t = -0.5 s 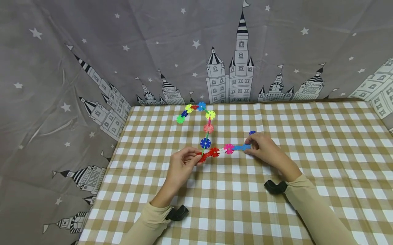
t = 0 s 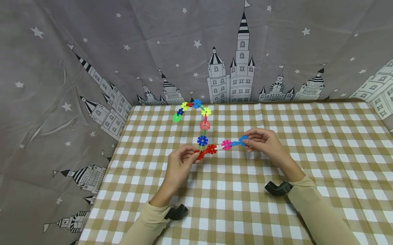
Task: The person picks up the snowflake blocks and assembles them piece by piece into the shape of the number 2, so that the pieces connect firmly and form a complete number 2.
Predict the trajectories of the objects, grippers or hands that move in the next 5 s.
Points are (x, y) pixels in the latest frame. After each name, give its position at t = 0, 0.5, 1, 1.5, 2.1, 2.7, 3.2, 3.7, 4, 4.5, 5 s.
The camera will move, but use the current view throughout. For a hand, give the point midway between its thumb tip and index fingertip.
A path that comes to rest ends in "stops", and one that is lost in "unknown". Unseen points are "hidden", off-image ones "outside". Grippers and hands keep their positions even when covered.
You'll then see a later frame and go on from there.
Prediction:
multicolored snowflake block chain: (205, 125) (206, 126) (221, 141) (222, 145) stops
light blue snowflake block: (244, 140) (244, 141) (252, 151) (252, 161) (251, 163) (252, 164) (252, 164) (250, 165) (248, 165) stops
dark blue snowflake block: (254, 134) (254, 134) (254, 134) (254, 134) (254, 134) (254, 134) (254, 134) (254, 134) (254, 134) (252, 135) (257, 151)
left hand: (192, 152) (194, 153) (204, 163) (203, 164) (236, 162) (236, 164) (236, 164) (237, 164) (235, 165) (237, 167) (240, 168)
right hand: (236, 139) (235, 139) (244, 148) (243, 159) (243, 160) (243, 161) (243, 160) (241, 161) (244, 151) (245, 135) (248, 152)

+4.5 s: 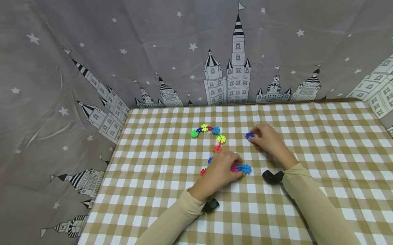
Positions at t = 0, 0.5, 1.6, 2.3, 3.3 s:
dark blue snowflake block: (250, 136) (255, 152) (256, 167) (255, 169) (255, 173)
left hand: (235, 168) (238, 170) (239, 170) (234, 171) (211, 153)
right hand: (242, 136) (245, 153) (246, 169) (245, 171) (248, 175)

